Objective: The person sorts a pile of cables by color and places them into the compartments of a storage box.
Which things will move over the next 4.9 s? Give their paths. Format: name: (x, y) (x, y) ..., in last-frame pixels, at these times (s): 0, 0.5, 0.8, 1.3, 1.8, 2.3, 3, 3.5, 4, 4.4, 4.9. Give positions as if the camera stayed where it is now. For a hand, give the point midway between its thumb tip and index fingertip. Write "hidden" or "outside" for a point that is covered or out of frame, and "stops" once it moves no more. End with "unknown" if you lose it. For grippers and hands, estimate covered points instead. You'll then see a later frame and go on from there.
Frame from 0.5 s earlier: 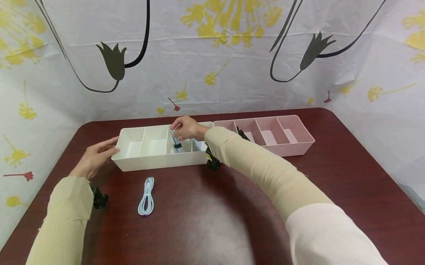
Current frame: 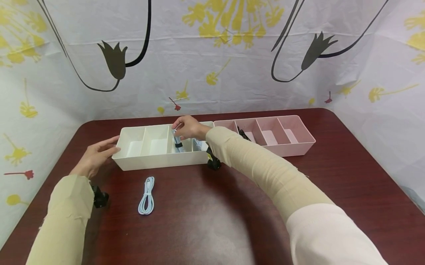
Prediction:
right hand: (177, 133) (177, 132) (177, 132) (179, 133) (179, 133) (180, 132) (177, 133) (174, 142) (171, 154) (167, 163) (159, 177)

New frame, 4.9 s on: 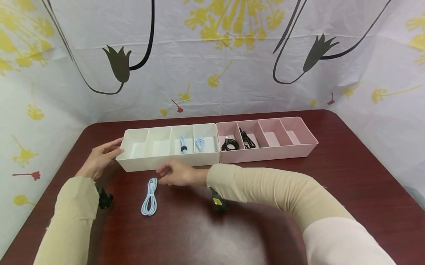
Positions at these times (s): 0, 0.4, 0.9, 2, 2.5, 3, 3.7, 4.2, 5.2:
light blue cable with white tie: (150, 197) (150, 197) (150, 197) (150, 197) (150, 199) (152, 201) (159, 198) (162, 193) (168, 193)
right hand: (162, 178) (163, 180) (161, 181) (153, 186) (154, 186) (155, 186) (162, 182) (165, 177) (169, 177)

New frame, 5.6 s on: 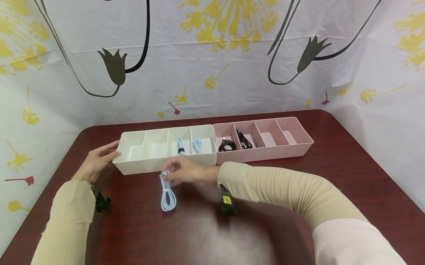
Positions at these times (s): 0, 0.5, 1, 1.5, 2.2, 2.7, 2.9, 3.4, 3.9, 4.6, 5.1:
light blue cable with white tie: (167, 192) (166, 179) (166, 166) (166, 156) (164, 146) (161, 143) (158, 142) (152, 141) (150, 140) (154, 138) (155, 136)
right hand: (167, 177) (166, 163) (166, 150) (165, 139) (164, 130) (161, 127) (158, 126) (152, 125) (149, 124) (150, 122) (153, 120)

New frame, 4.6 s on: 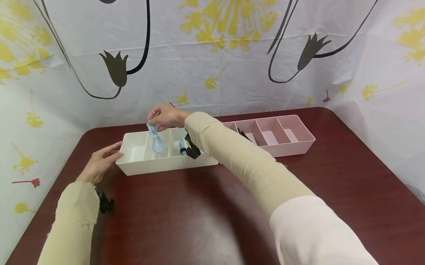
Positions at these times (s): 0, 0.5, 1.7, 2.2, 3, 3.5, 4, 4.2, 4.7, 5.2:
light blue cable with white tie: (155, 138) (156, 136) (157, 142) (156, 146) (155, 148) (155, 149) (156, 149) (158, 149) (159, 148) (161, 147)
right hand: (152, 123) (155, 121) (156, 127) (156, 132) (153, 136) (153, 140) (154, 141) (154, 141) (155, 137) (156, 134)

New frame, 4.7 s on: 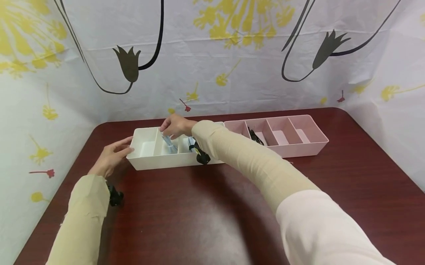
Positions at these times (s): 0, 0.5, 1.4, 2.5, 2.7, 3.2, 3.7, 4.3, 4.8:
right hand: (165, 134) (167, 131) (168, 128) (168, 131) (169, 131) (172, 132) (177, 136) (214, 142) (236, 136)

